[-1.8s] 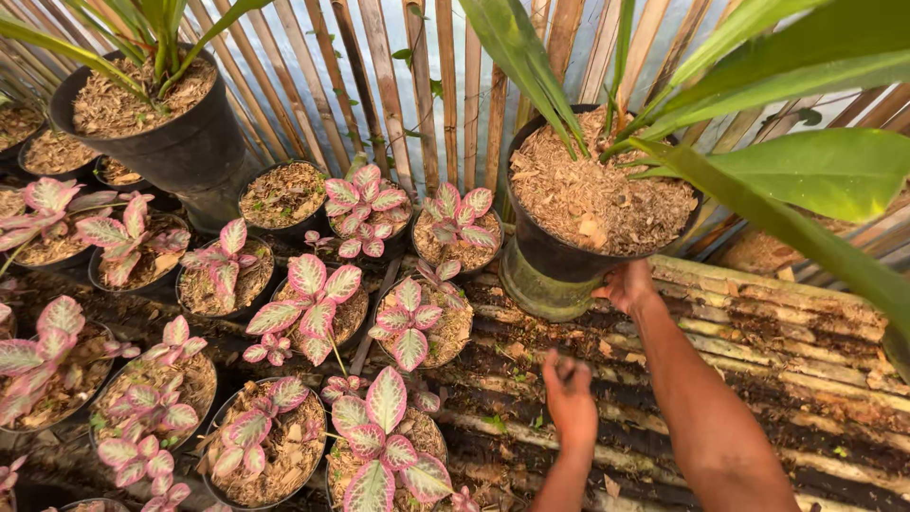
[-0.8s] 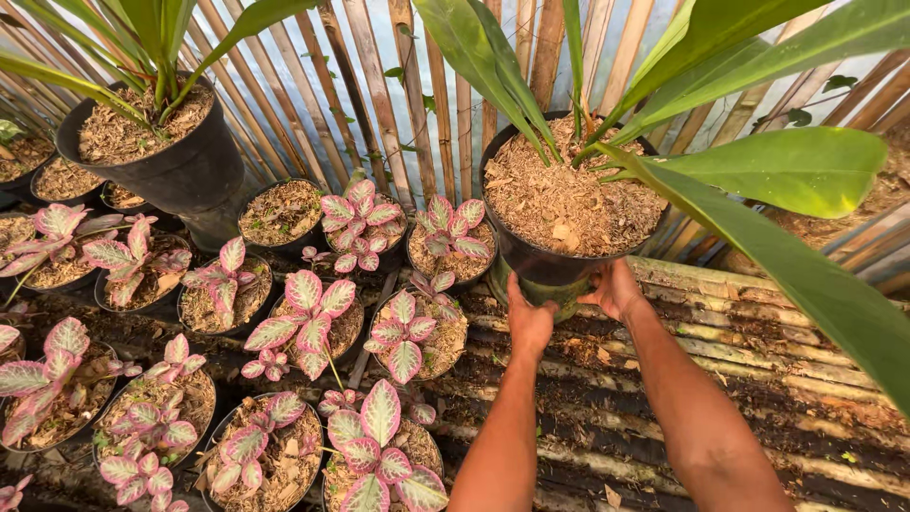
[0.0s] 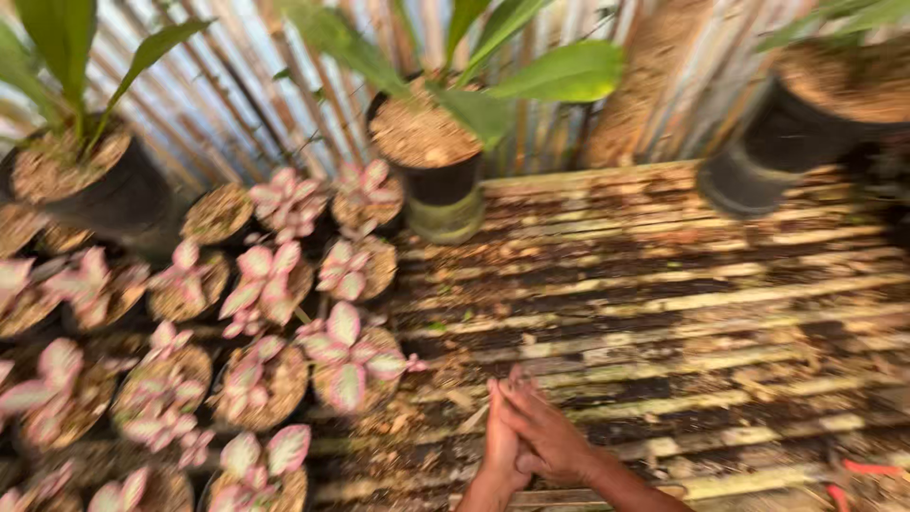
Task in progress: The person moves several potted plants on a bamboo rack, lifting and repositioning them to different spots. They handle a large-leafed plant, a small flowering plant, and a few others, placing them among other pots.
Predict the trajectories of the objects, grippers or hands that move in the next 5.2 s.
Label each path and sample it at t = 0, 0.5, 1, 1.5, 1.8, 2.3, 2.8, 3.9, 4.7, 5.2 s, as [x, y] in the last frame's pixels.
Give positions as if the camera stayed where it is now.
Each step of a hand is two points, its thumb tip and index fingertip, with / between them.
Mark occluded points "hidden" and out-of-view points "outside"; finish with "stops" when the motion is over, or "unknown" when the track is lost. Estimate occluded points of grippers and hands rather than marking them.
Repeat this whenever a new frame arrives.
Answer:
small pot with dark green star leaves: hidden outside outside outside outside outside outside outside [356, 474] [348, 484]
small wilted leaf: hidden hidden hidden hidden hidden hidden [744, 510] hidden [646, 500] [646, 500]
left hand: [487, 386]/[508, 379] [584, 491]/[581, 475] outside outside outside outside outside outside outside outside
right hand: [518, 453]/[506, 400] outside outside outside outside outside outside outside/[624, 509] outside outside

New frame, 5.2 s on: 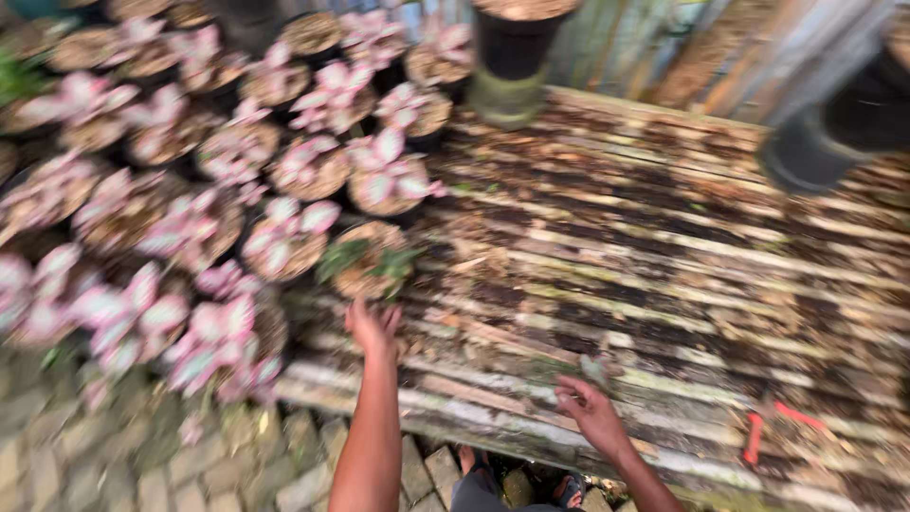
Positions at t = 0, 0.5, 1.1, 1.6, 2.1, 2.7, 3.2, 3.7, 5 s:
small pot with spiky green leaf clusters: outside outside outside [849, 385] [624, 393] [332, 377] [327, 368] [328, 355] [328, 355]
pair of bamboo sticks: [488, 360] [488, 360] [488, 360] [488, 360] [488, 360] [488, 360] [488, 360] [488, 360] [652, 407]
left hand: [362, 301]/[354, 303] [701, 369]/[734, 382] [706, 423]/[708, 417] [769, 397]/[755, 377] [609, 439]/[590, 399] [341, 422]/[296, 422] [327, 411]/[291, 404] [324, 422]/[305, 419] [608, 394]/[642, 384]
right hand: [560, 397]/[556, 377] [703, 418]/[731, 378] outside [907, 427]/[889, 418] [716, 390]/[700, 363] [574, 438]/[561, 418] [565, 443]/[554, 424] [577, 453]/[566, 432] outside/[735, 500]

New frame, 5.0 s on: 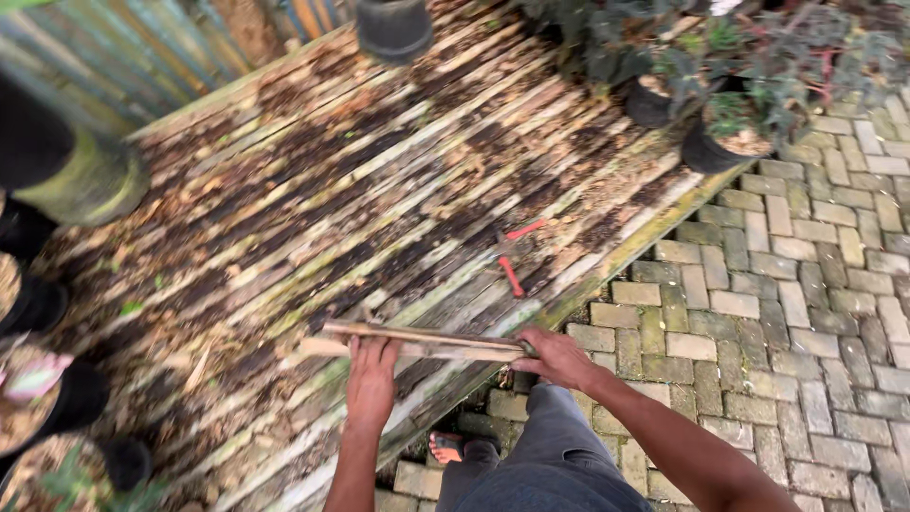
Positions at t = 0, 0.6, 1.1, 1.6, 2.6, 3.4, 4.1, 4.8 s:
small pot with dense green rosettes: [728, 139] [728, 139] [728, 139] [738, 134] [562, 228] [507, 233] [319, 319] [247, 306]
small pot with white-flowering plant: [661, 94] [661, 94] [661, 94] [661, 94] [650, 90] [567, 169] [459, 237] [455, 235]
pair of bamboo sticks: [419, 343] [591, 143] [615, 148] stops
red-handled pruning shears: [510, 250] [510, 250] [494, 258] [600, 196] [614, 193] stops
left hand: [383, 368]/[396, 336] [556, 283]/[545, 259] [509, 294]/[497, 296] [600, 215]/[580, 204] [532, 268]/[513, 252] [499, 284]/[483, 274] [327, 368]/[302, 356] [213, 365]/[201, 360]
right hand: [514, 368]/[522, 342] [643, 182]/[641, 178] [689, 185]/[675, 204] [736, 156]/[734, 157] [677, 95]/[668, 105] [604, 177]/[590, 164] [494, 225]/[509, 229] [301, 290]/[292, 290]

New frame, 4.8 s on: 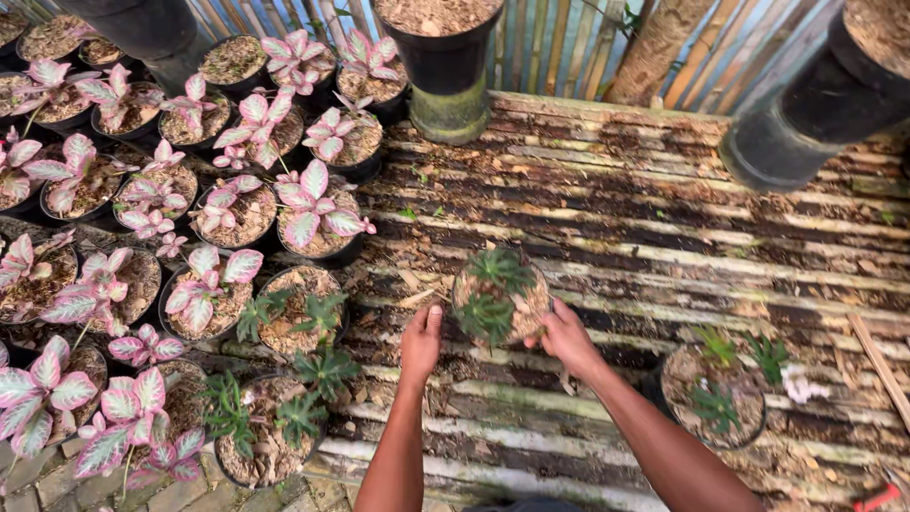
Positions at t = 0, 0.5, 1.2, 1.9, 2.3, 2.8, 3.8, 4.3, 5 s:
small pot with dense green rosettes: [500, 294] [430, 150] [420, 150] [431, 149] stops
small pot with white-flowering plant: [711, 394] [711, 394] [711, 394] [711, 394] [711, 394] [706, 384] [415, 231] stops
left hand: [442, 313]/[432, 297] [440, 306]/[414, 286] [438, 304]/[410, 280] [443, 316]/[416, 289] [464, 315]/[456, 292] [493, 371]/[490, 355] [473, 366]/[443, 329] stops
right hand: [541, 315]/[532, 307] [456, 168]/[468, 160] [449, 158]/[453, 164] [667, 468]/[663, 456] outside/[811, 511] [748, 426]/[761, 409] [445, 242]/[464, 228] [442, 244]/[462, 234] [470, 282]/[468, 269]

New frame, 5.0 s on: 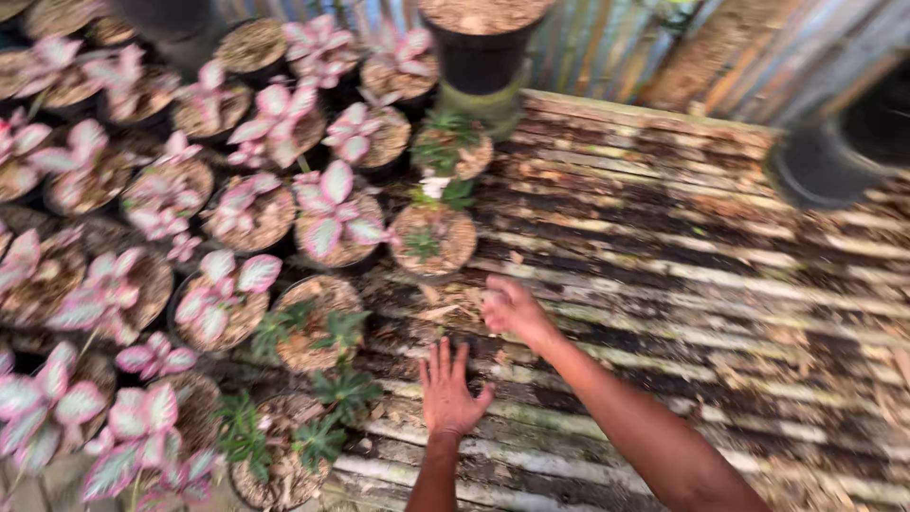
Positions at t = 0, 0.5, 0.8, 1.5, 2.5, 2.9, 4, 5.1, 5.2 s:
pot with two long-stemmed palmate leaves: hidden hidden hidden outside outside outside outside [632, 494] [575, 459]
left hand: [488, 387]/[460, 346] [603, 383]/[589, 350] [894, 470]/[890, 444] outside outside outside outside outside outside
right hand: [492, 297]/[489, 281] [703, 502]/[682, 419] outside outside outside outside outside [676, 454]/[653, 430] [624, 421]/[603, 401]

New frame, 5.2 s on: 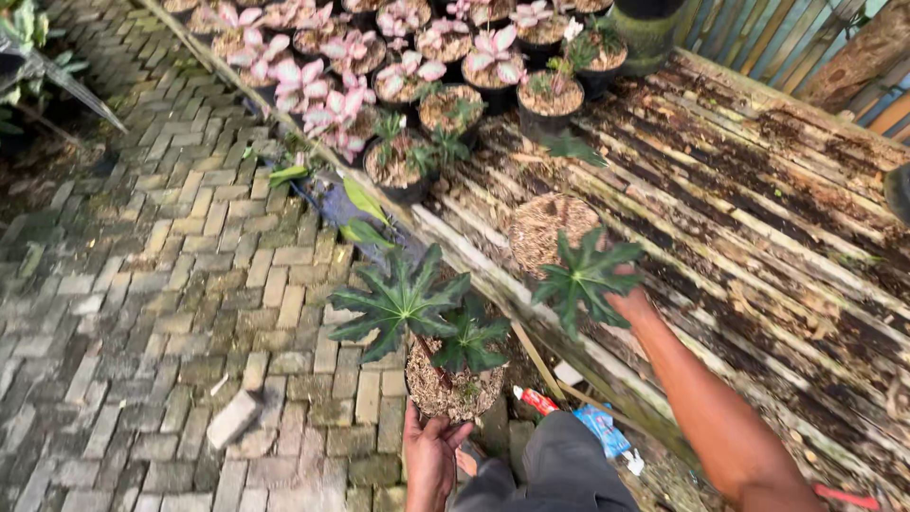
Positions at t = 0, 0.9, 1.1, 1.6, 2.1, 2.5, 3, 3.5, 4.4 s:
pot with two broad palmate leaves close together: [455, 375] [444, 239] [446, 223] [451, 197] stops
pot with two long-stemmed palmate leaves: [556, 236] [508, 140] stops
left hand: [442, 415]/[424, 387] [435, 291]/[413, 279] [438, 272]/[421, 260] [445, 230]/[425, 219] [438, 234]/[421, 224] [438, 237]/[422, 229] [489, 280]/[486, 259] [470, 291]/[486, 260] [460, 283]/[487, 256]
right hand: [604, 252]/[597, 240] [541, 158]/[534, 164] [540, 163]/[532, 170] [487, 213]/[494, 212] [525, 167]/[511, 180] [523, 177]/[511, 183] [552, 158]/[543, 170] [561, 123]/[578, 128] [563, 154]/[570, 151]

